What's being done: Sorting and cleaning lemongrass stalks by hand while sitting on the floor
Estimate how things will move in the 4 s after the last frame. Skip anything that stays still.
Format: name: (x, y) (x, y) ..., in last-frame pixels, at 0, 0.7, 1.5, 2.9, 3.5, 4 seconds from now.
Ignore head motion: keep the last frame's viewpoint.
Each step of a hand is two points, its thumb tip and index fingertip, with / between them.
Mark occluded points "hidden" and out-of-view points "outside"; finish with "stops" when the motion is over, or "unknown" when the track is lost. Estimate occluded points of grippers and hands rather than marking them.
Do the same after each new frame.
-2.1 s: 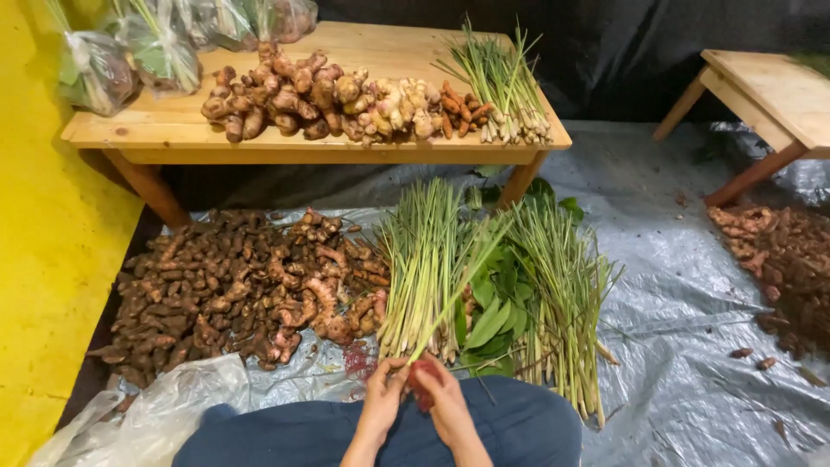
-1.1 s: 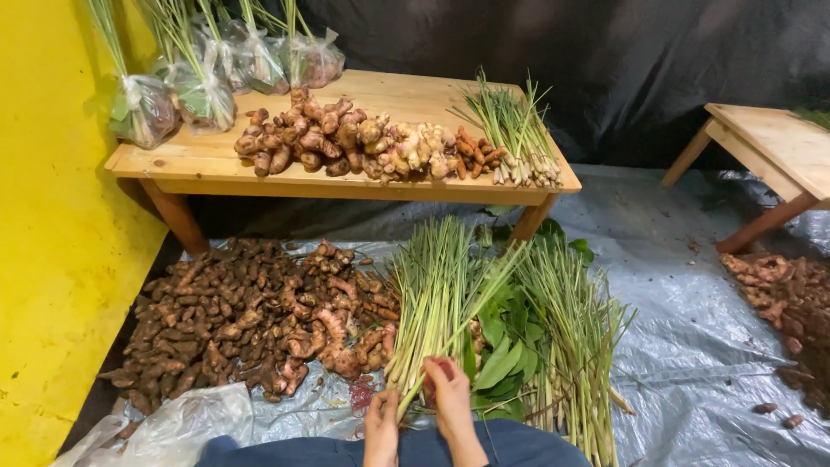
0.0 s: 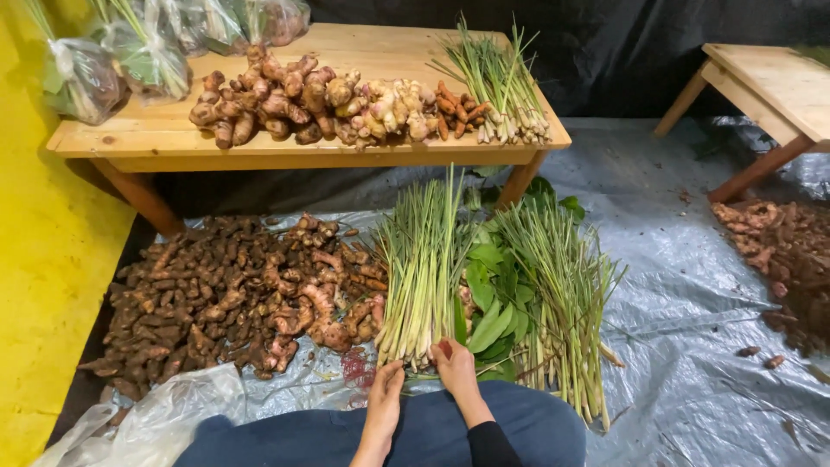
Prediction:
red scrubbing pad: (444, 350) (493, 343) hidden (424, 425) (415, 383) (446, 352)
lemongrass stalk: hidden hidden hidden (473, 332) (438, 304) (452, 321)
left hand: (400, 376)/(404, 366) (407, 381)/(411, 371) (407, 380)/(411, 372) (422, 386)/(432, 393) (398, 388)/(399, 401) (399, 388)/(405, 410)
right hand: (434, 348)/(441, 342) (482, 334)/(488, 343) (524, 343)/(530, 347) (432, 403)/(426, 399) (405, 381)/(408, 362) (439, 338)/(436, 328)

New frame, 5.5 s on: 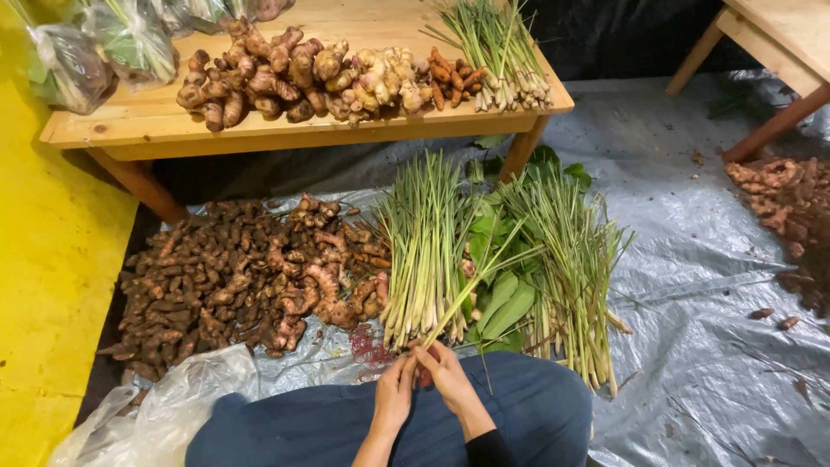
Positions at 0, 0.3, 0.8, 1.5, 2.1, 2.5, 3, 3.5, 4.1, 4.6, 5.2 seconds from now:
lemongrass stalk: (472, 285) (459, 270) (434, 261) hidden hidden hidden hidden hidden hidden hidden hidden
long green leaves: (506, 305) (506, 305) (506, 305) (506, 305) (505, 280) (519, 233) (505, 232) stops
thin dry stem: hidden hidden hidden hidden hidden hidden hidden hidden hidden (418, 321) (362, 357)
left hand: (412, 361)/(420, 371) (415, 360)/(415, 356) (428, 341)/(428, 334) (427, 305)/(424, 292) (428, 337)/(422, 317) (433, 355)/(429, 334) (435, 360)/(430, 342) (431, 365)/(428, 348) (430, 366)/(428, 352) (437, 373)/(442, 357) (370, 359)/(373, 355)
right hand: (418, 350)/(409, 348) (423, 346)/(431, 364) (433, 350)/(437, 352) (514, 322)/(518, 316) (499, 302)/(503, 299) (519, 237)/(537, 228) (485, 330)/(488, 332) (488, 347)/(493, 346) (470, 339)/(475, 339) (427, 347)/(426, 343) (472, 337)/(476, 338)

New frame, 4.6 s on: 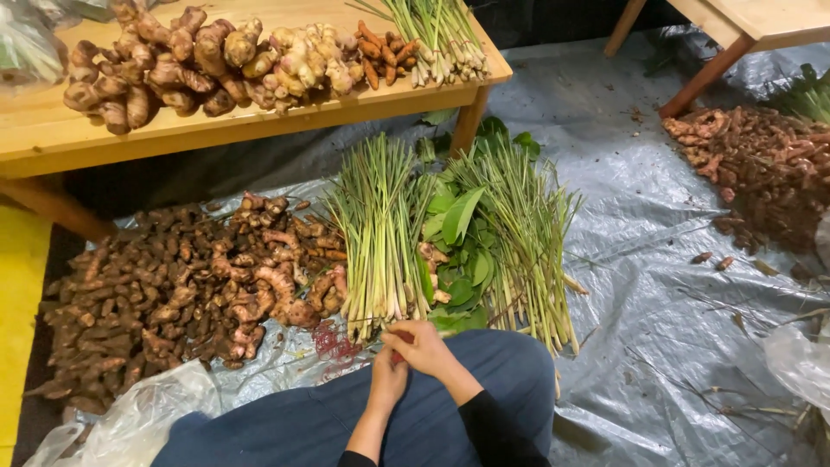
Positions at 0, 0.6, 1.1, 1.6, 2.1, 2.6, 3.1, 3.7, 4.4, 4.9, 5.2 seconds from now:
thin dry stem: (363, 322) (319, 360) (327, 370) (326, 368) (310, 372) stops
thin lemongrass stalk: hidden hidden hidden hidden hidden hidden hidden (347, 340) (349, 344) (365, 318) (362, 298)
left hand: (402, 362)/(406, 346) (333, 356)/(336, 352) (337, 361)/(352, 364) (335, 356)/(356, 362) (342, 352)/(360, 363) (342, 353)/(359, 360) (382, 368)/(370, 339) (381, 339)/(381, 330) (379, 333)/(385, 323) (395, 330)/(397, 322) (395, 321)/(400, 314)
right hand: (387, 340)/(386, 336) (436, 321)/(441, 321) (428, 347)/(432, 337) (427, 336)/(426, 333) (447, 298)/(457, 284) (443, 321)/(443, 319) (402, 345)/(398, 341) (386, 341)/(380, 333) (400, 324)/(398, 320) (405, 317)/(403, 322) (408, 316)/(403, 325)

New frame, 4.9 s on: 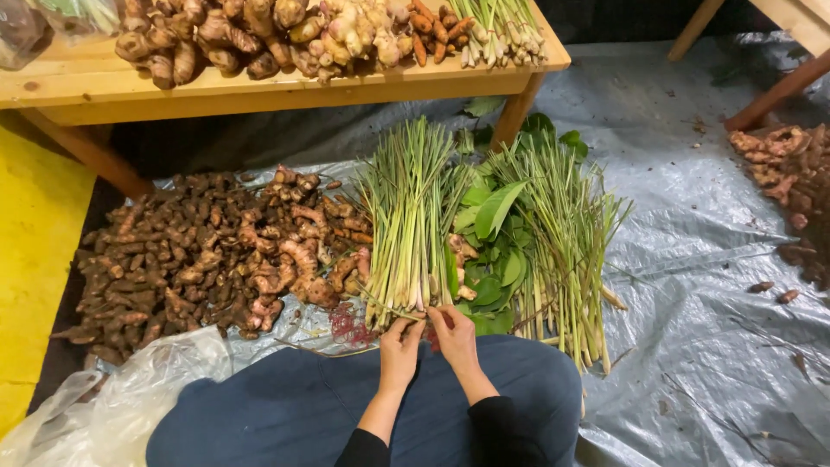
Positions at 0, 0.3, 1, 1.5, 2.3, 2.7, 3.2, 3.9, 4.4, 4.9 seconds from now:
red scrubbing pad: (436, 332) (434, 338) (455, 324) (464, 322) hidden hidden hidden (483, 319) (495, 316) (506, 307)
thin lemongrass stalk: (392, 310) (391, 290) (418, 247) hidden hidden hidden hidden hidden hidden hidden
lemongrass stalk: hidden hidden hidden hidden hidden hidden hidden (500, 278) (501, 283) (492, 310)
lemongrass stalk: hidden hidden hidden hidden hidden hidden hidden (497, 277) (501, 282) (509, 292)
left hand: (421, 326)/(423, 317) (422, 317)/(427, 310) (429, 255)/(419, 247) (424, 261)/(422, 256) (445, 314)/(449, 310) (449, 327)/(450, 318) (450, 330)/(452, 324) (459, 307)/(465, 316) (459, 322)/(462, 323) (432, 332)/(438, 328)
right hand: (432, 313)/(429, 318) (435, 313)/(429, 322) (466, 294)/(458, 300) (468, 295)/(466, 297) (524, 313)/(548, 309) (527, 315)/(545, 303) (525, 297)/(545, 287) (475, 298)/(481, 290) (488, 292)/(501, 288) (517, 289)/(511, 288)

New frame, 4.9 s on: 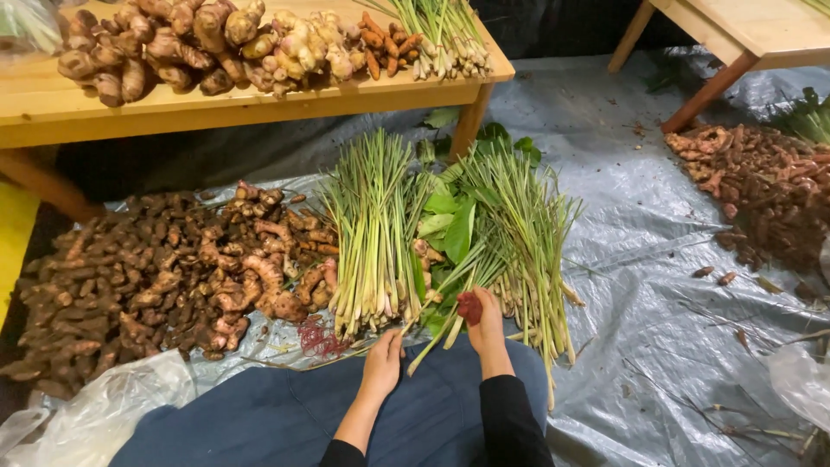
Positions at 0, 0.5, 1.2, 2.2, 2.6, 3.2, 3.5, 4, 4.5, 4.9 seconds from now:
red scrubbing pad: (469, 307) (416, 338) (382, 352) (399, 347) (464, 315) (469, 312) (450, 319) (418, 335) (400, 351) (393, 348)
lemongrass stalk: (458, 287) (409, 284) (374, 281) (356, 259) (368, 233) hidden hidden hidden hidden hidden
lemongrass stalk: (454, 315) (454, 315) (454, 315) (454, 315) (454, 315) (462, 294) (451, 287) (440, 296) (441, 261) (372, 246)
left hand: (399, 338)/(405, 333) (390, 355)/(391, 354) (367, 352)/(364, 353) (375, 308)/(374, 304) (379, 270)/(378, 269) (436, 346)/(425, 345) (403, 335)/(403, 330) (355, 316)/(390, 315) (397, 316)/(402, 310) (374, 306)/(383, 303)
right hand: (479, 288)/(473, 288) (418, 319)/(413, 320) (375, 340)/(374, 337) (389, 340)/(385, 329) (470, 299)/(467, 294) (473, 293)/(483, 295) (460, 297)/(453, 304) (419, 310)/(416, 308) (389, 338)/(395, 338) (388, 345)/(382, 321)

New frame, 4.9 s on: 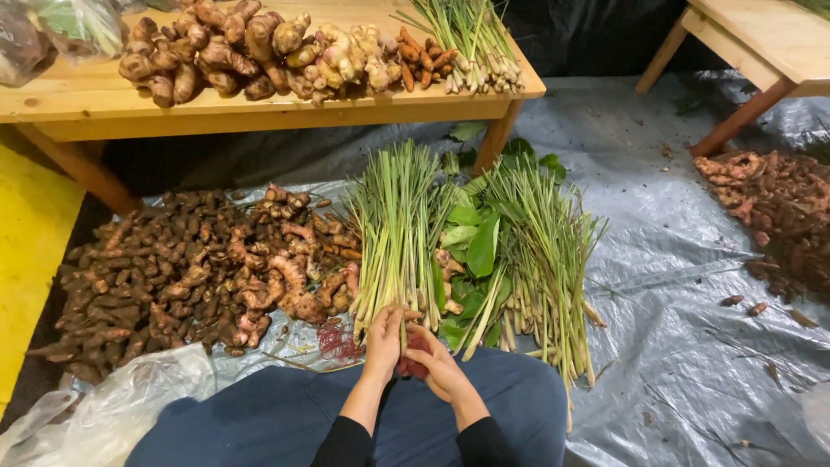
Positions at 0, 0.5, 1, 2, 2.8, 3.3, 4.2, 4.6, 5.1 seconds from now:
red scrubbing pad: (414, 355) (432, 339) (490, 320) (458, 335) (438, 355) (421, 360) (453, 314) (463, 334) (428, 352)
lemongrass stalk: (403, 253) (399, 226) (407, 231) hidden hidden hidden hidden hidden hidden
lemongrass stalk: (489, 306) (489, 306) (489, 306) (468, 298) (475, 297) (451, 259) hidden hidden hidden
lemongrass stalk: hidden hidden hidden hidden hidden hidden hidden (484, 294) (465, 290)
left hand: (397, 312)/(406, 310) (412, 305)/(406, 293) (415, 287)/(411, 271) (432, 350)/(442, 348) (417, 366)/(419, 371) (404, 368)/(409, 378) (385, 344)/(393, 338) (405, 349)/(412, 343) (411, 354)/(416, 355)
right hand: (409, 353)/(404, 328) (430, 327)/(425, 320) (477, 317)/(487, 313) (457, 315)/(456, 314) (438, 346)/(436, 342) (421, 354)/(417, 336) (460, 300)/(462, 302) (466, 320)/(462, 315) (426, 329)/(422, 337)

